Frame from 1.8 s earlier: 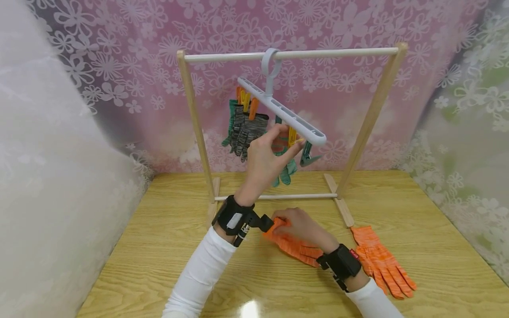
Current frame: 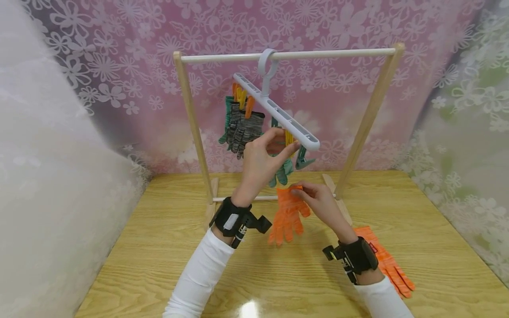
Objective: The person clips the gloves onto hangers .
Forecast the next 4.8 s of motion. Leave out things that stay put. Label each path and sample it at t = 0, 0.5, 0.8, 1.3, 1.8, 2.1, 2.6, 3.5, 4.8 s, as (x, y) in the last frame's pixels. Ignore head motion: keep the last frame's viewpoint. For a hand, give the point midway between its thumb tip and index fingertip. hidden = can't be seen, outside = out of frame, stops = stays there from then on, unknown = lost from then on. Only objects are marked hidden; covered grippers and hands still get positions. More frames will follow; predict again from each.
orange knit glove: (288, 213) (285, 200) (285, 194) (285, 187) (286, 184) (286, 184) (286, 185) (286, 186) (299, 179)
left hand: (297, 141) (298, 141) (297, 142) (295, 142) (293, 140) (293, 140) (293, 141) (294, 144) (290, 163)
right hand: (294, 190) (293, 177) (293, 172) (296, 162) (297, 157) (297, 153) (299, 150) (300, 150) (303, 169)

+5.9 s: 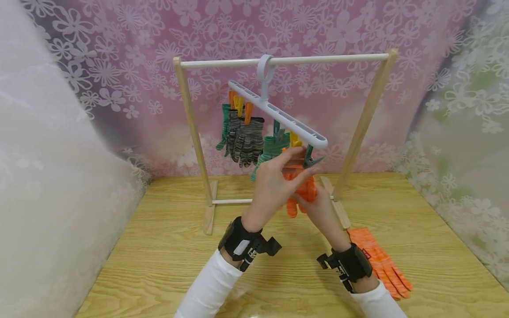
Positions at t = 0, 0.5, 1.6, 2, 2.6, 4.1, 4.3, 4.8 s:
orange knit glove: (299, 183) (299, 182) (288, 170) stops
orange knit glove: (380, 262) (380, 262) (380, 262) (380, 262) (371, 260) (327, 262) (317, 260) (309, 255)
right hand: (296, 191) (296, 195) (307, 208) (342, 212) (363, 235) (321, 242) (311, 240) (300, 233)

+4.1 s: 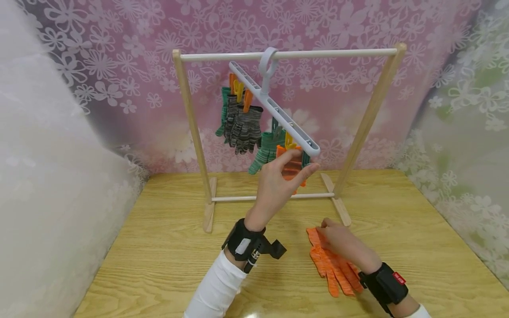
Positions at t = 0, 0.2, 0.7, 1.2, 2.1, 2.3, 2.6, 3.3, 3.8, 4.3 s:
orange knit glove: (333, 261) (322, 260) (314, 254) (315, 253) (319, 247) (319, 244) (318, 234) (315, 210) (312, 198) (312, 196)
right hand: (322, 239) (312, 237) (301, 230) (303, 226) (304, 219) (304, 216) (304, 209) (311, 193) (310, 178) (311, 177)

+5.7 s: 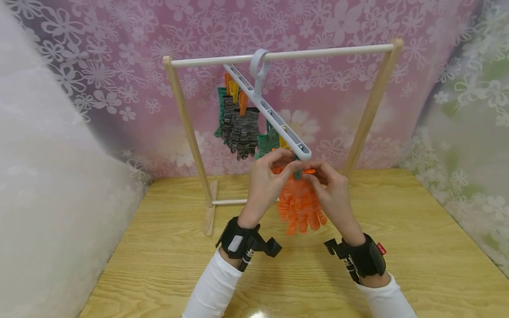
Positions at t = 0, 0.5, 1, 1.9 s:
orange knit glove: (303, 202) (302, 199) (304, 201) (317, 186)
left hand: (304, 161) (305, 160) (307, 162) (317, 161)
right hand: (307, 172) (308, 172) (311, 170) (324, 160)

